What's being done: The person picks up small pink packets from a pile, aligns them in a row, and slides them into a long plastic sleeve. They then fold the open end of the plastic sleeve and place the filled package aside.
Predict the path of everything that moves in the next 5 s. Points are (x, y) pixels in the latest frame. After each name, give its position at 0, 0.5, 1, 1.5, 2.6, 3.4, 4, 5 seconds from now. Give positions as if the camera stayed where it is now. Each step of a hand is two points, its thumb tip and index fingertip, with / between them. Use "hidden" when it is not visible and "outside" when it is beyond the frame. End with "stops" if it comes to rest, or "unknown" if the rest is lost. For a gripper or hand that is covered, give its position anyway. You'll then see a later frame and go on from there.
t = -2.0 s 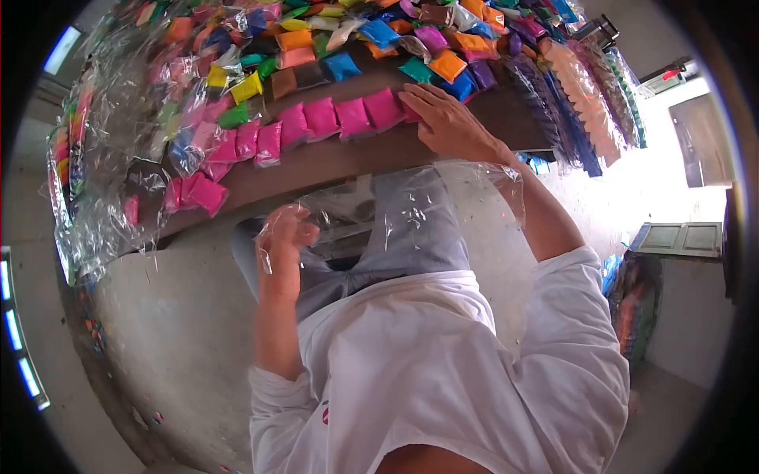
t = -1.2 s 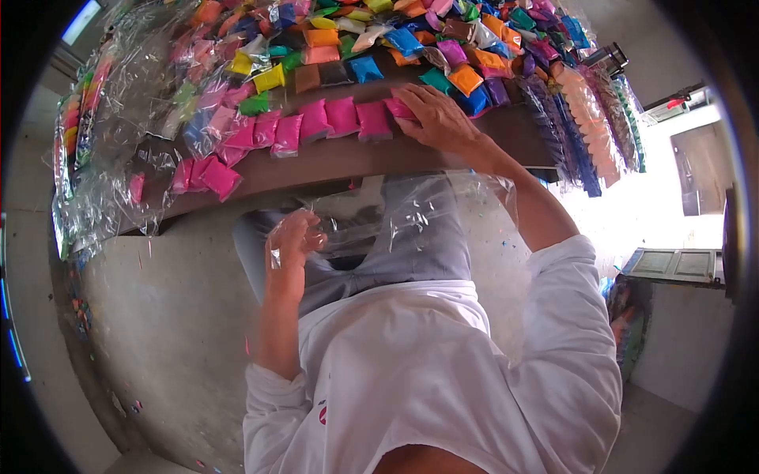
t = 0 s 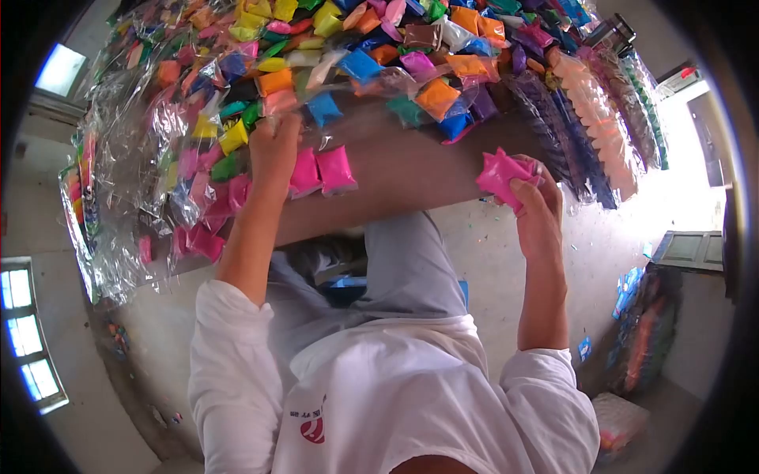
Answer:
long clear plastic sleeve: (374, 101) (339, 100) (309, 104) (320, 118) (310, 137) (316, 143) (347, 137) (345, 138)
pink packet: (512, 178) (371, 105) (327, 82) (346, 136) (284, 144) (289, 154) stops
pink packet: (498, 177) (356, 112) (316, 90) (337, 133) (289, 139) (298, 145) (304, 149) (299, 145)
pink packet: (336, 169) (336, 169) (336, 169) (336, 169) (336, 169) (336, 169) (338, 170) (356, 186)
left hand: (295, 117)/(298, 118) (299, 128)/(299, 133) (293, 128)/(300, 140) (299, 127)/(307, 142) (272, 120)/(290, 113) (291, 130)/(301, 133) (291, 124)/(299, 131) (282, 121)/(290, 126)
right hand: (516, 180)/(510, 159) (372, 110)/(380, 102) (327, 89)/(340, 72) (335, 115)/(358, 111) (293, 166)/(297, 128) (300, 148)/(304, 114) (344, 197)/(335, 174) (358, 202)/(345, 176)

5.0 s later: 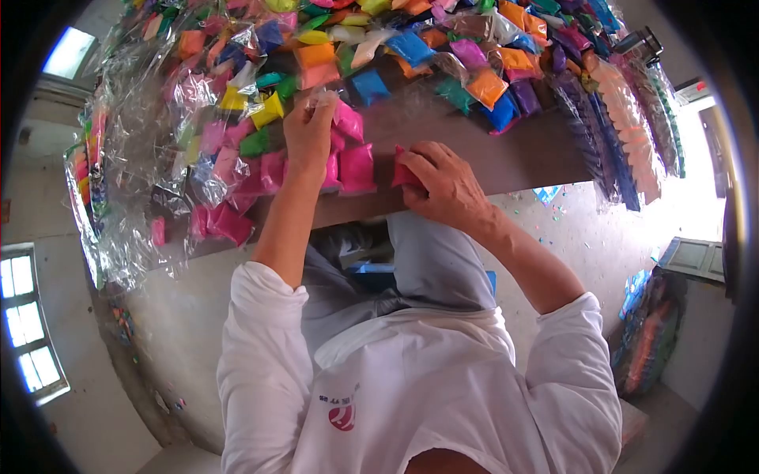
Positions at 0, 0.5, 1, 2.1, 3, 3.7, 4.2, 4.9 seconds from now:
long clear plastic sleeve: (397, 118) (393, 119) (395, 118) (401, 118) (397, 125) (397, 117) (392, 116) (373, 126)
pink packet: (347, 121) (348, 121) (345, 123) (355, 130) (354, 132) (355, 132) (358, 136) (356, 148)
pink packet: (406, 168) (359, 163) hidden (410, 160) (414, 170) (417, 154) (392, 72) (386, 148)
pink packet: (357, 167) (346, 173) (335, 174) (401, 165) (405, 182) (407, 160) (375, 80) (370, 150)
left hand: (331, 94)/(338, 100) (333, 95)/(338, 102) (330, 98)/(331, 97) (341, 107)/(343, 108) (337, 110)/(343, 114) stops
right hand: (410, 185)/(401, 157) (364, 196)/(350, 161) (350, 191)/(338, 167) (418, 179)/(409, 138) (407, 198)/(419, 146) (414, 169)/(416, 139) (385, 69)/(402, 65) (369, 129)/(386, 109)

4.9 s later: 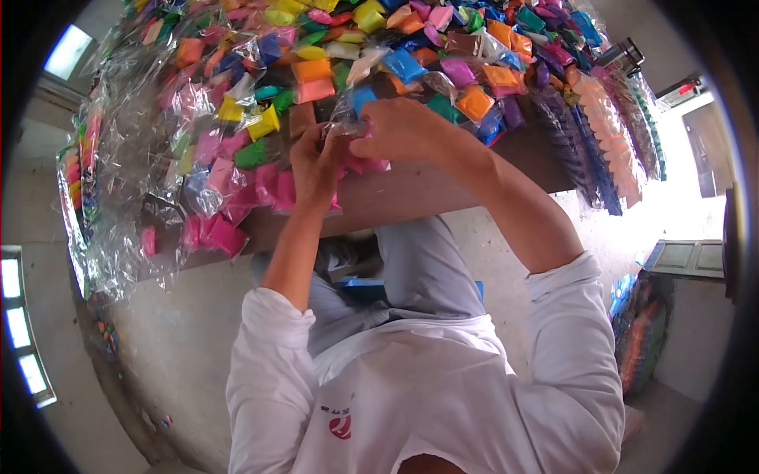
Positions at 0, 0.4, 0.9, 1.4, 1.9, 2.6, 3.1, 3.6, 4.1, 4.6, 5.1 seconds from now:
long clear plastic sleeve: (368, 140) (371, 142) (373, 145) (378, 152) (380, 152) (379, 153) (386, 152) (392, 150) stops
pink packet: hidden hidden hidden hidden hidden hidden (353, 161) (340, 160) (340, 149) stops
pink packet: hidden hidden hidden hidden hidden hidden hidden (322, 200) (308, 201) (278, 199) (286, 196)
left hand: (337, 127)/(341, 132) (339, 127)/(344, 129) (343, 128)/(344, 130) (347, 130)/(344, 130) (347, 133)/(345, 132) (345, 132)/(343, 131) (343, 129)/(344, 133) (341, 133)/(343, 136) (257, 178)/(269, 177) (310, 294)/(321, 297) (301, 279)/(313, 278)
right hand: (365, 143)/(380, 124) (375, 150)/(367, 112) (372, 160)/(360, 128) (361, 147)/(370, 151) (384, 145)/(384, 142) (383, 168)/(378, 149) (397, 156)/(397, 139) (375, 230)/(371, 209) (317, 231)/(310, 205) (281, 219)/(273, 193) (294, 219)/(282, 188)

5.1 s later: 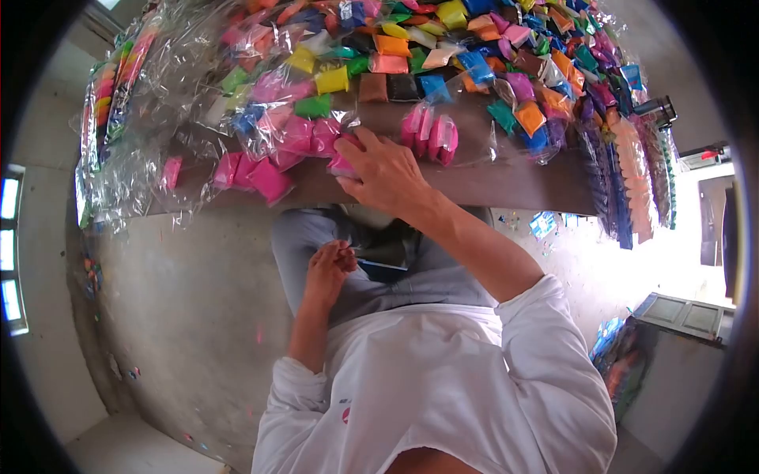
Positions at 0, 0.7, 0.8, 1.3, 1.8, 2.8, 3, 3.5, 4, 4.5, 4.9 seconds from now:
long clear plastic sleeve: (453, 134) (453, 134) (453, 134) (453, 134) (453, 134) (452, 137) (457, 138) (461, 145) (458, 152) (461, 151) (465, 150)
pink packet: (349, 152) (353, 174) (357, 173) (367, 188) (422, 166) (479, 132) (480, 137) (479, 143) stops
pink packet: (343, 162) (348, 185) (352, 185) (357, 199) (403, 160) (471, 145) (467, 144) (464, 145) stops
left hand: (330, 243)/(342, 245) (332, 241)/(344, 245) (332, 240)/(345, 244) (333, 239)/(345, 244) (333, 237)/(345, 240) (417, 146)/(406, 135) (411, 136)/(397, 126) (404, 143)/(390, 128) (406, 146)/(393, 125) (405, 148)/(392, 130) (406, 148)/(394, 133)
right hand: (350, 176)/(348, 143) (360, 196)/(349, 159) (366, 195)/(355, 157) (376, 206)/(370, 174) (418, 171)/(423, 146) (477, 123)/(485, 97) (472, 146)/(474, 107) (473, 161)/(467, 132) (469, 168)/(457, 137) (465, 155)/(461, 132) (476, 161)/(468, 131)

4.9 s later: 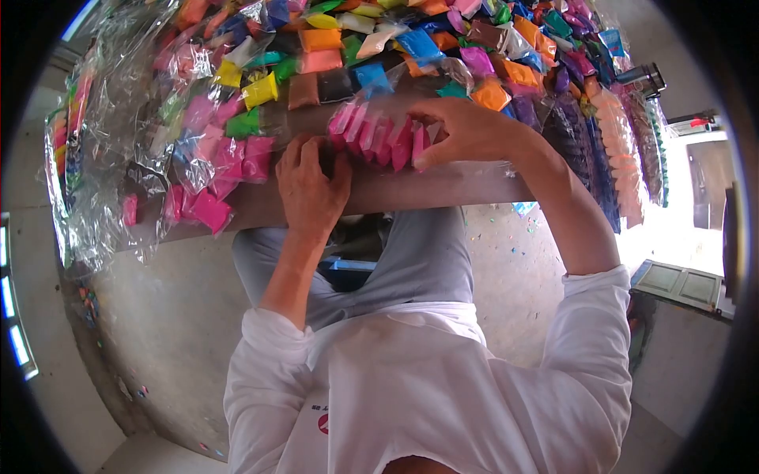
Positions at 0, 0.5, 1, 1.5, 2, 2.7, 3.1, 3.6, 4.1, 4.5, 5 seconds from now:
long clear plastic sleeve: (409, 148) (417, 145) (437, 141) stops
pink packet: (256, 159) (256, 159) (256, 159) (236, 169) (242, 166) (238, 168) (247, 175) (242, 184) (225, 175) (287, 184) (477, 133)
pink packet: (230, 160) (230, 160) (230, 160) (230, 160) (230, 160) (230, 160) (230, 160) (230, 160) (220, 179) (273, 185) (468, 136)
left hand: (341, 157)/(325, 142) (339, 158)/(322, 140) (344, 171)/(325, 142) (348, 169)/(330, 142) (354, 171)/(337, 146) (349, 168)/(327, 142) (347, 167)/(337, 149) (343, 162)/(325, 151) stops
right hand: (418, 164)/(411, 126) (421, 147)/(419, 120) (257, 196)/(254, 173) (248, 180)/(219, 155) (280, 157)/(256, 140) (247, 191)/(221, 154) (239, 169)/(233, 145) (247, 196)/(229, 162) (244, 181)/(232, 166) (289, 201)/(277, 171) (470, 113)/(480, 104)

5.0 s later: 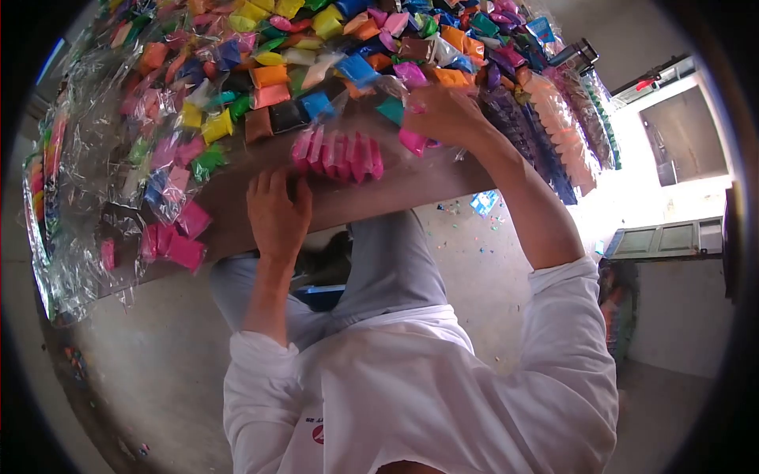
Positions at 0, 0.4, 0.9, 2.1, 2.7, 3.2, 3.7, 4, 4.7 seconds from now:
pink packet: (416, 137) (404, 156) (406, 160) (400, 150) stops
pink packet: (409, 142) (391, 155) stops
pink packet: (192, 218) (192, 218) (192, 218) (192, 218) (178, 240) (183, 258) (445, 109) (423, 132) (430, 151)
pink packet: (184, 251) (184, 251) (184, 251) (184, 251) (184, 251) (186, 268) (435, 118) (416, 138) (416, 148)
right hand: (406, 120)/(415, 111) (386, 147)/(398, 129) (385, 149)/(402, 151) (216, 220)/(199, 202) (194, 247)/(175, 234) (194, 270)/(193, 253) (439, 107)/(437, 87) (414, 136)/(411, 118) (418, 143)/(406, 130)

